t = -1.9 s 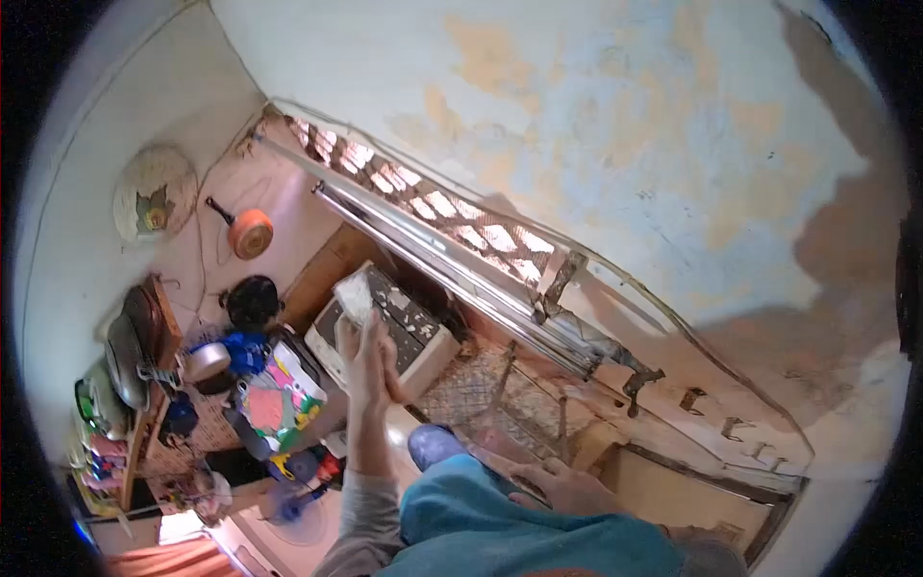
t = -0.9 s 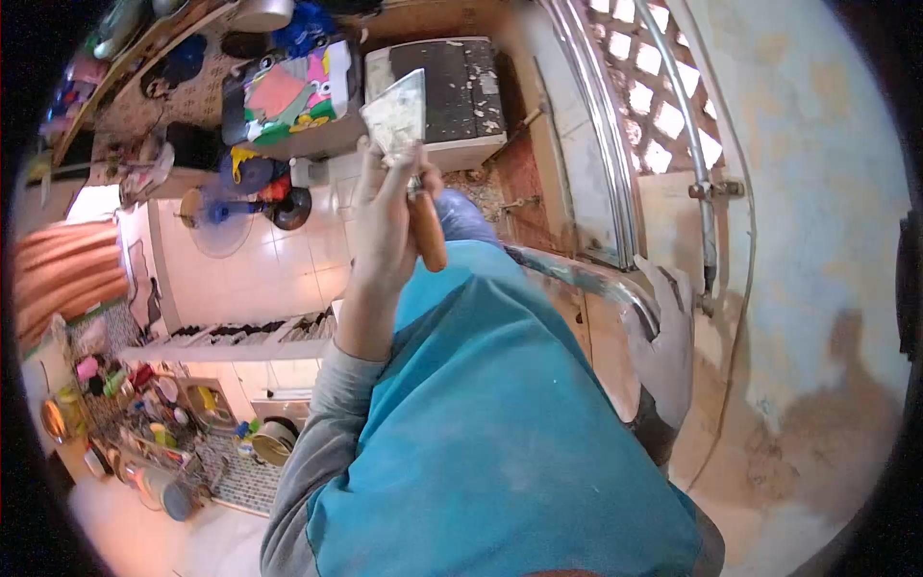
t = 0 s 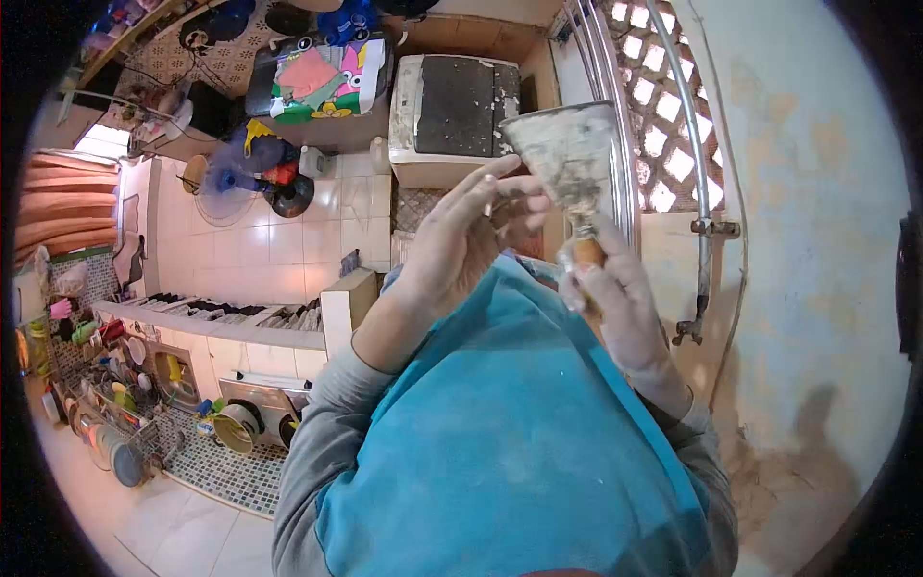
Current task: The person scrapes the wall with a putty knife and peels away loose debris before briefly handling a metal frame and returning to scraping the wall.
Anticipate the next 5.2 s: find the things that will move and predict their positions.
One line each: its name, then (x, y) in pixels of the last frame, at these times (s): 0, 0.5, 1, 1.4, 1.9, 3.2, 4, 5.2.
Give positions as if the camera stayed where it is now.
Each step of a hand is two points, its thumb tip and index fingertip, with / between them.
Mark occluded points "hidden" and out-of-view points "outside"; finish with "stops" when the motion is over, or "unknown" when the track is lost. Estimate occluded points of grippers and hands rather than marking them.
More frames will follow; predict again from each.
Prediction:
putty knife with wooden handle: (578, 202) (617, 200) (621, 197) (652, 179) (812, 242) (823, 192) (796, 188) (794, 174)
left hand: (488, 181)/(519, 166) (437, 169)/(472, 141) (428, 169)/(439, 143) (360, 167)/(365, 144) (251, 201)/(252, 179) (346, 169)/(356, 174) (364, 179)/(372, 186) (396, 164)/(404, 183)
right hand: (579, 264)/(565, 210) (602, 248)/(599, 209) (613, 247)/(612, 232) (676, 228)/(650, 192) (803, 265)/(823, 249) (820, 211)/(826, 198) (788, 191)/(775, 183) (787, 177)/(784, 169)

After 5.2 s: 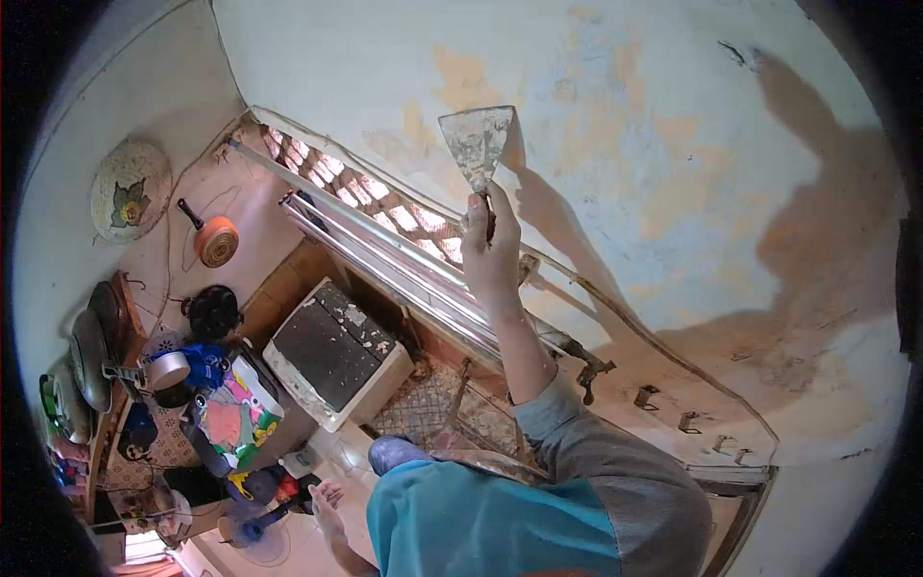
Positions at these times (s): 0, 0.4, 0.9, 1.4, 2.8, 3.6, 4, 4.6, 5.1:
putty knife with wooden handle: (480, 176) (480, 175) (481, 149) (445, 157) (543, 262) (536, 186) (526, 172) (510, 180) (500, 156)
left hand: (307, 486)/(328, 481) (306, 488)/(328, 483) (298, 486)/(323, 479) (294, 480)/(318, 469) (525, 284)/(547, 258) (567, 203)/(548, 172) (553, 181)/(536, 156) (537, 191)/(532, 164) (525, 168)/(521, 144)
right hand: (474, 199)/(471, 186) (480, 196)/(489, 174) (471, 179)/(495, 140) (432, 174)/(459, 139) (560, 306)/(560, 275) (542, 220)/(544, 179) (535, 199)/(536, 160) (516, 211)/(525, 171) (505, 194)/(514, 160)

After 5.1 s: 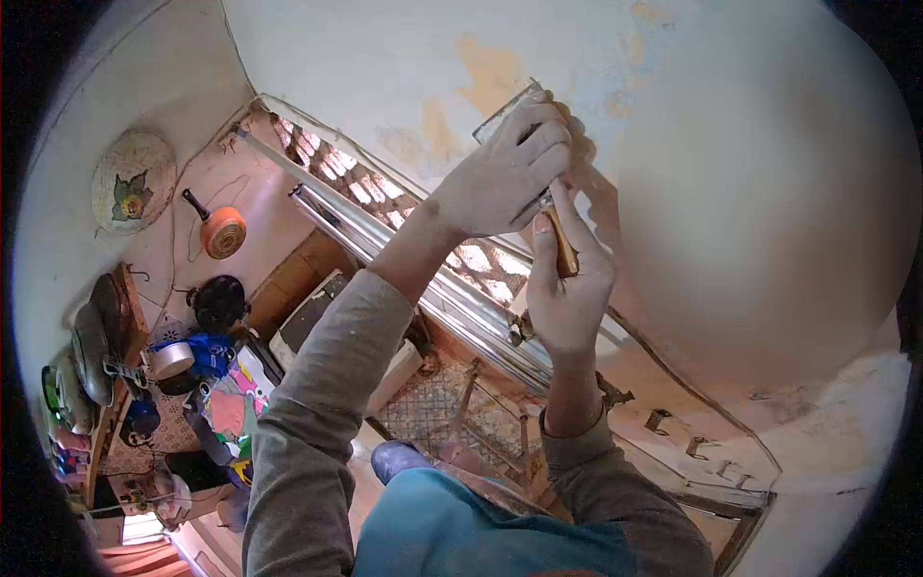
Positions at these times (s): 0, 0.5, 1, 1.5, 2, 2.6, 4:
putty knife with wooden handle: (537, 176) (549, 208) (543, 182) (543, 201) (546, 202) (531, 148) (557, 198)
left hand: (564, 192)/(562, 163) (573, 217)/(585, 194) (581, 185)/(568, 165) (574, 210)/(567, 188) (576, 209)/(594, 189) (568, 156)/(582, 133) (591, 225)/(584, 186)
right hand: (539, 222)/(552, 182) (554, 254)/(569, 208) (542, 223)/(564, 177) (539, 244)/(558, 198) (547, 249)/(561, 204) (527, 195)/(546, 153) (557, 244)/(574, 195)

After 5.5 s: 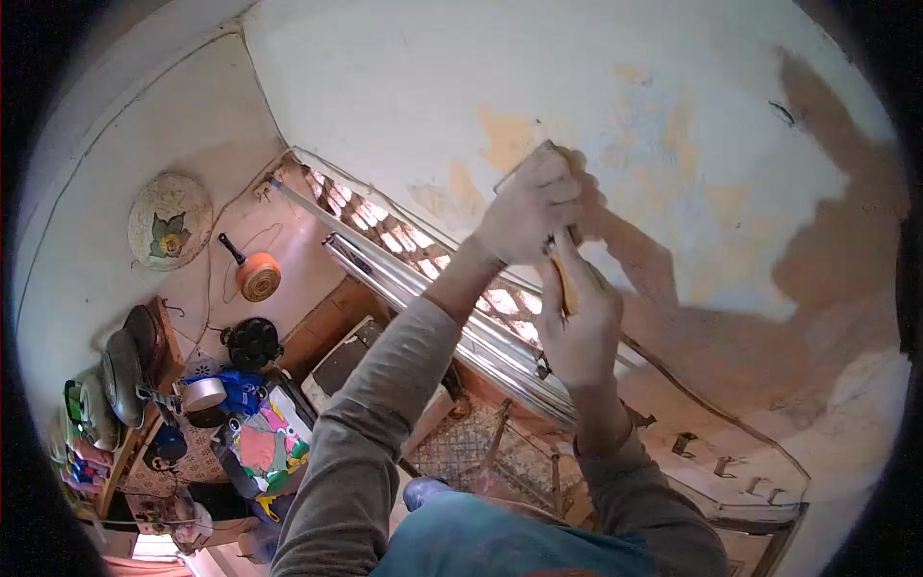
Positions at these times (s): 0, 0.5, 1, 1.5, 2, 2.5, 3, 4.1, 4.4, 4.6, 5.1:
putty knife with wooden handle: (547, 228) (531, 200) (552, 246) (555, 251) (518, 194) (520, 185) (564, 213) (584, 252) (571, 233) (545, 204) (595, 454)
left hand: (577, 247)/(574, 215) (569, 225)/(572, 181) (575, 265)/(593, 231) (584, 272)/(600, 238) (553, 216)/(554, 180) (556, 208)/(561, 173) (601, 241)/(610, 195) (539, 284)/(501, 234) (533, 284)/(483, 242) stops
right hand: (549, 265)/(558, 224) (537, 236)/(549, 198) (549, 286)/(563, 244) (550, 291)/(563, 249) (520, 233)/(528, 194) (524, 220)/(535, 184) (564, 253)/(577, 214) (593, 290)/(603, 237) (579, 270)/(587, 221) (558, 253)/(566, 212) (604, 480)/(611, 486)

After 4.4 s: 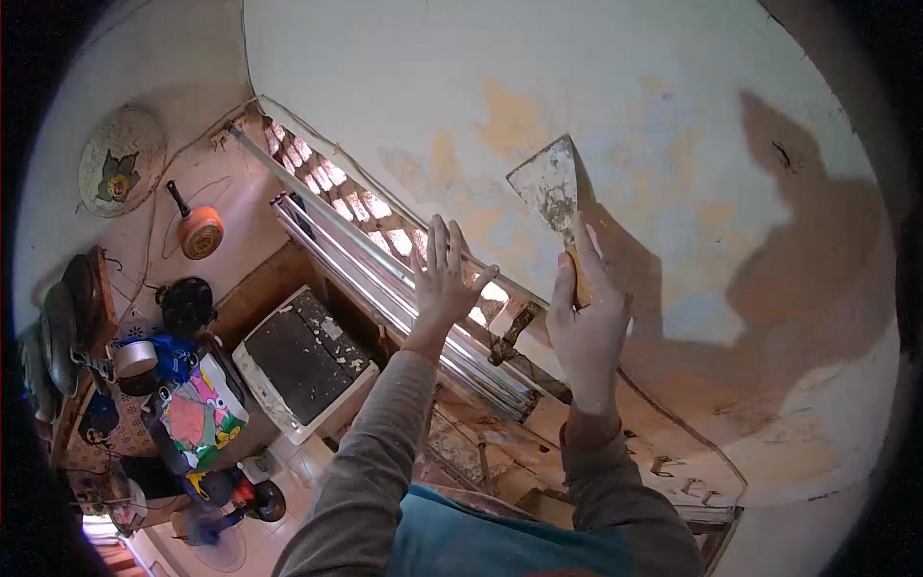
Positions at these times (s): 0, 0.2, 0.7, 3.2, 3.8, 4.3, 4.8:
putty knife with wooden handle: (561, 219) (542, 186) (551, 443) (513, 474) (478, 492) (459, 527) (500, 494)
left hand: (494, 268)/(448, 219) (495, 269)/(448, 219) (495, 268)/(448, 217) (437, 348)/(417, 314) (330, 572)/(337, 576) (412, 521)/(396, 495) (500, 496)/(484, 473)
right hand: (563, 257)/(579, 210) (548, 237)/(561, 198) (560, 470)/(567, 476) (526, 493)/(541, 492) (458, 510)/(457, 505) (416, 538)/(412, 530) (557, 514)/(545, 498)

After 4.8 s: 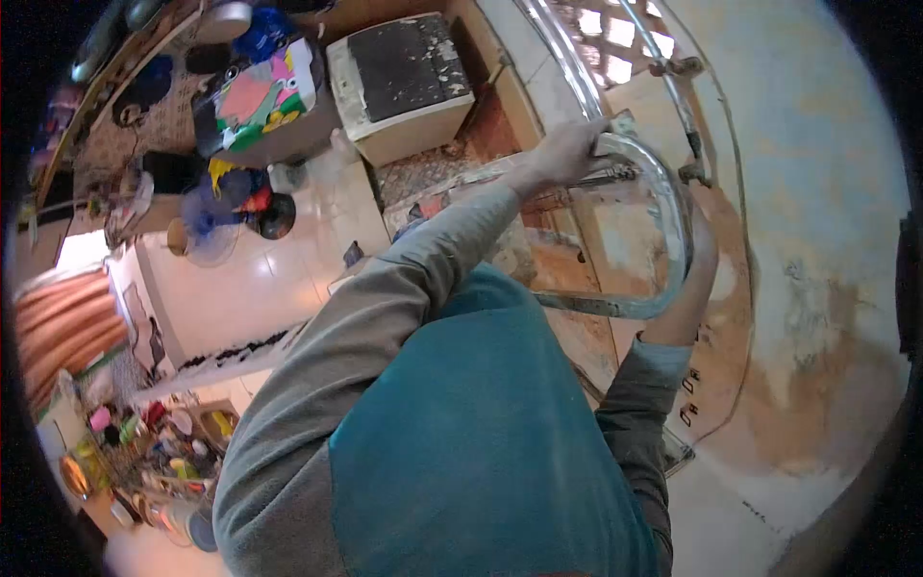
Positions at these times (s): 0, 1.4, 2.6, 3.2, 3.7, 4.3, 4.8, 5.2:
putty knife with wooden handle: (635, 147) (729, 110) (711, 19) (712, 3) (711, 18) (731, 1) (721, 18) (724, 9)
left hand: (619, 167)/(612, 138) (585, 188)/(592, 168) (729, 33)/(722, 18) (741, 22)/(722, 4) (734, 31)/(719, 17) (762, 20)/(742, 3) (748, 32)/(730, 21) (754, 28)/(734, 11)
right hand: (681, 196)/(669, 184) (734, 134)/(742, 129) (706, 28)/(721, 19) (708, 14)/(720, 4) (701, 28)/(718, 20) (722, 13)/(736, 2) (710, 26)/(727, 18) (713, 18)/(729, 10)

